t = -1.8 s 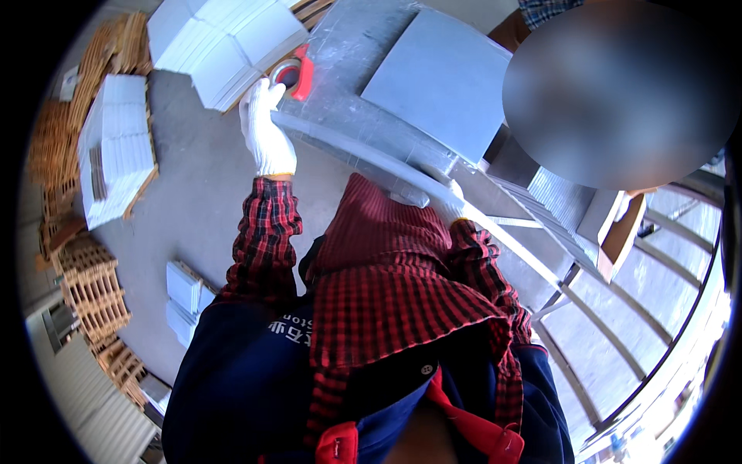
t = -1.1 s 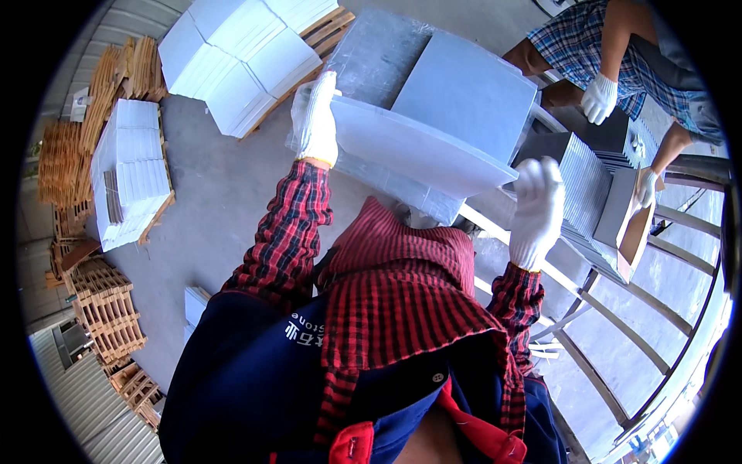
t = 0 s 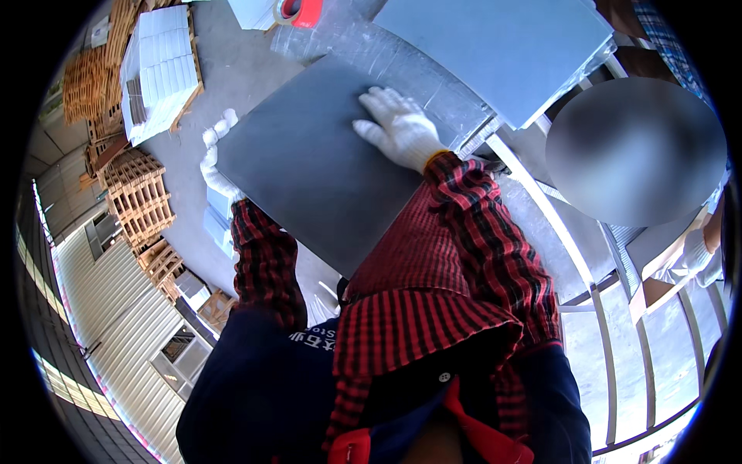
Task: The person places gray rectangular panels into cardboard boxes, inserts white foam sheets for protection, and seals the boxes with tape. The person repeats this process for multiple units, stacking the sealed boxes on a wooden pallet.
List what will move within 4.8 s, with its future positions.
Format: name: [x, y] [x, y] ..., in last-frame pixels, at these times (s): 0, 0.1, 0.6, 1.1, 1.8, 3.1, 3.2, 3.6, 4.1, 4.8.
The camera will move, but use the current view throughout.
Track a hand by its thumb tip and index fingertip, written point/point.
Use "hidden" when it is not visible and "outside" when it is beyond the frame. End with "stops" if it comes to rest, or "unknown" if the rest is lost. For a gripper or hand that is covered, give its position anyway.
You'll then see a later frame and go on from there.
gray square panel: [319, 160] [323, 156] [334, 161] [350, 165] [341, 178] [337, 153] [341, 155] [330, 160] [333, 151] [334, 151]
left hand: [217, 146]/[212, 137] [218, 144]/[214, 137] [219, 151]/[222, 141] [242, 152]/[246, 149] [249, 149]/[255, 141] [247, 154]/[255, 143] [246, 154]/[256, 137] [252, 153]/[251, 128] [270, 187]/[246, 149] [271, 193]/[247, 150]
right hand: [374, 133]/[382, 105] [398, 133]/[409, 106] [483, 204]/[484, 196] [466, 224]/[470, 212] [397, 245]/[387, 218] [294, 254]/[300, 236] [349, 248]/[356, 228] [415, 228]/[424, 207] [388, 204]/[391, 189] [387, 197]/[390, 181]

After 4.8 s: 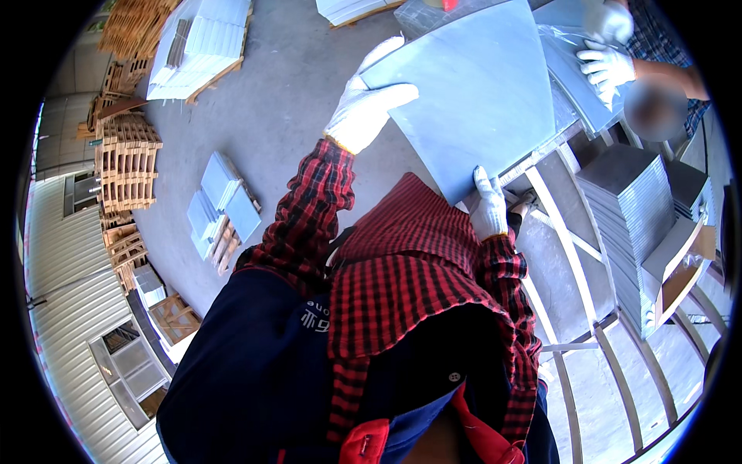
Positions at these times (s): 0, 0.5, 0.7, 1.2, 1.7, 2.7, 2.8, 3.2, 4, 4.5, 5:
gray square panel: [470, 95] [469, 100] [469, 108] [477, 98] [496, 59] [548, 43] [552, 40] [570, 40] [576, 46] [557, 45] [530, 48]
left hand: [415, 92]/[399, 45] [418, 99]/[403, 46] [404, 80]/[391, 51] [363, 41]/[402, 31] outside unknown
right hand: [480, 171]/[477, 161] [493, 177]/[487, 169] [513, 184]/[502, 177] [499, 178]/[485, 179] [481, 99]/[509, 69] [588, 64]/[614, 84] [589, 63]/[617, 75] outside outside outside [493, 169]/[509, 142]

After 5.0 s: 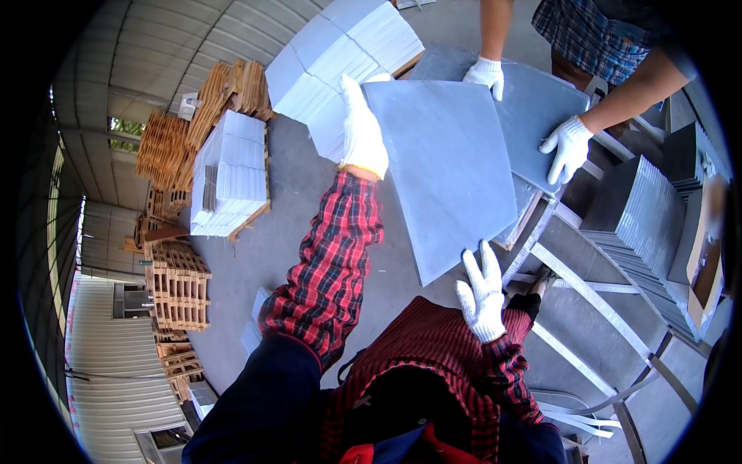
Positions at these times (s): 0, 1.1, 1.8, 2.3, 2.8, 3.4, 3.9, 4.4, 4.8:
gray square panel: [443, 168] [462, 183] [501, 138] [519, 142] [527, 132] [528, 127] [528, 128] stops
left hand: [340, 79]/[387, 77] [363, 82]/[408, 83] [453, 87]/[442, 79] [487, 97]/[481, 102] [498, 95]/[481, 87] [499, 94]/[485, 83] [498, 95]/[487, 81] [463, 36]/[454, 30] [476, 123]/[461, 121]
right hand: [458, 282]/[467, 252] [506, 236]/[502, 213] [518, 229]/[521, 225] [566, 197]/[560, 208] [578, 176]/[569, 188] [581, 167]/[572, 178] [578, 163]/[569, 178] [572, 158]/[576, 179] [563, 179]/[571, 189]

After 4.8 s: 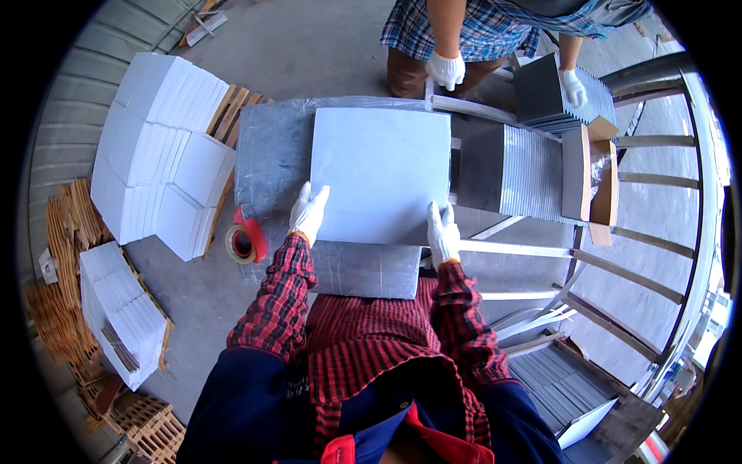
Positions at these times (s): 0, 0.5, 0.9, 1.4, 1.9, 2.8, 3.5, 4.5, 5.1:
gray square panel: hidden hidden [486, 161] [479, 167] [476, 161] [524, 270] [416, 361] [343, 346] [336, 298]
left hand: [327, 189]/[307, 185] [398, 177]/[374, 149] [430, 186]/[428, 159] [433, 191]/[431, 163] [433, 193]/[429, 164] [433, 181]/[429, 156] [323, 358]/[345, 335] [270, 358]/[279, 335] [256, 293]/[260, 270]
right hand: [438, 206]/[446, 202] [446, 215]/[452, 210] [477, 188]/[495, 180] [479, 184]/[499, 180] [471, 183]/[482, 175] [531, 292]/[525, 289] [466, 383]/[454, 364] [427, 323]/[416, 323] [421, 302]/[409, 303]

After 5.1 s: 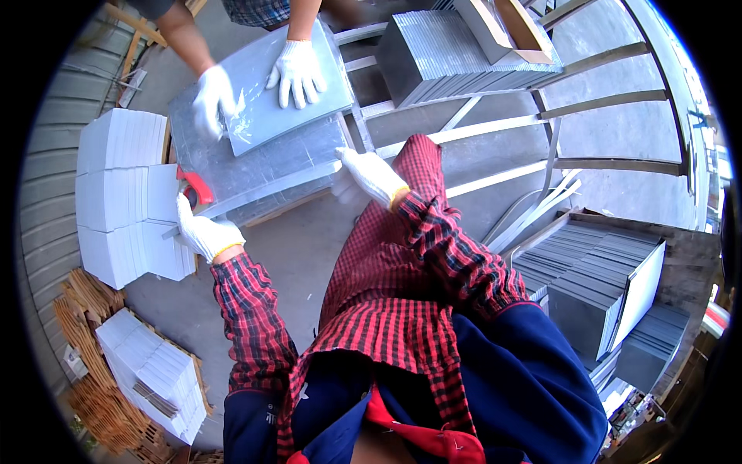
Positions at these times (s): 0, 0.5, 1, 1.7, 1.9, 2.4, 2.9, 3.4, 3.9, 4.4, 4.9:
gray square panel: [264, 194] [273, 222] [289, 244] [299, 255] [299, 254] [301, 240] [301, 244] [315, 240] [354, 204] [370, 207] [315, 198]
left hand: [178, 196]/[185, 186] [211, 287]/[222, 252] [216, 301]/[219, 273] [247, 305]/[253, 285] [247, 305]/[253, 286] [240, 300]/[247, 287] [273, 312]/[250, 311] [299, 322]/[269, 314] [340, 284]/[326, 288] [301, 263]/[288, 254] [249, 221]/[253, 208]
right hand: [339, 152]/[341, 172] [281, 286]/[255, 275] [253, 205]/[247, 197] [254, 215]/[244, 197] [307, 194]/[293, 177] [385, 293]/[374, 293] [353, 206]/[353, 214] [363, 198]/[369, 204] [421, 149]/[408, 160] [440, 145]/[426, 150] [374, 139]/[365, 149]

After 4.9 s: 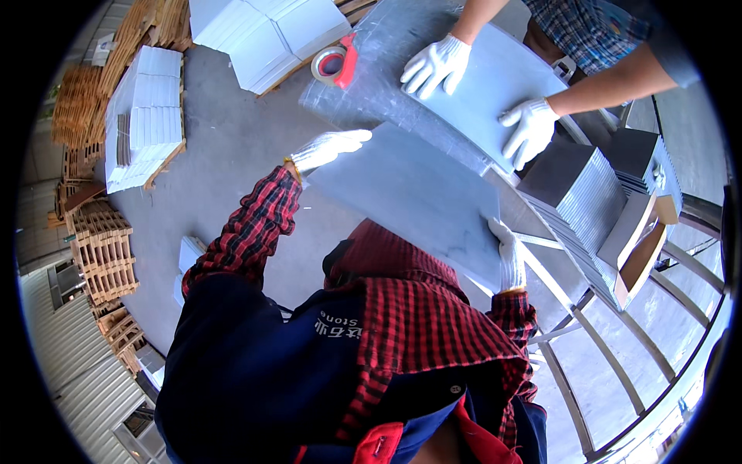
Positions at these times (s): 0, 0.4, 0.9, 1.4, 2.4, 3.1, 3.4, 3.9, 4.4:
gray square panel: [415, 197] [419, 181] [477, 127] [487, 109] [485, 98] [488, 100] [489, 97] [494, 90] [468, 54]
left hand: [355, 147]/[367, 139] [358, 116]/[373, 120] [425, 98]/[400, 89] [436, 78]/[420, 75] [433, 35]/[414, 15] [439, 94]/[418, 61] [442, 90]/[417, 61] [453, 96]/[433, 61] [425, 76]/[420, 61]
right hand: [495, 222]/[481, 215] [499, 216]/[502, 204] [495, 206]/[497, 199] [515, 180]/[511, 176] [535, 145]/[544, 156] [533, 166]/[519, 168] [543, 166]/[524, 165] [530, 145]/[521, 145] [473, 77]/[519, 87]

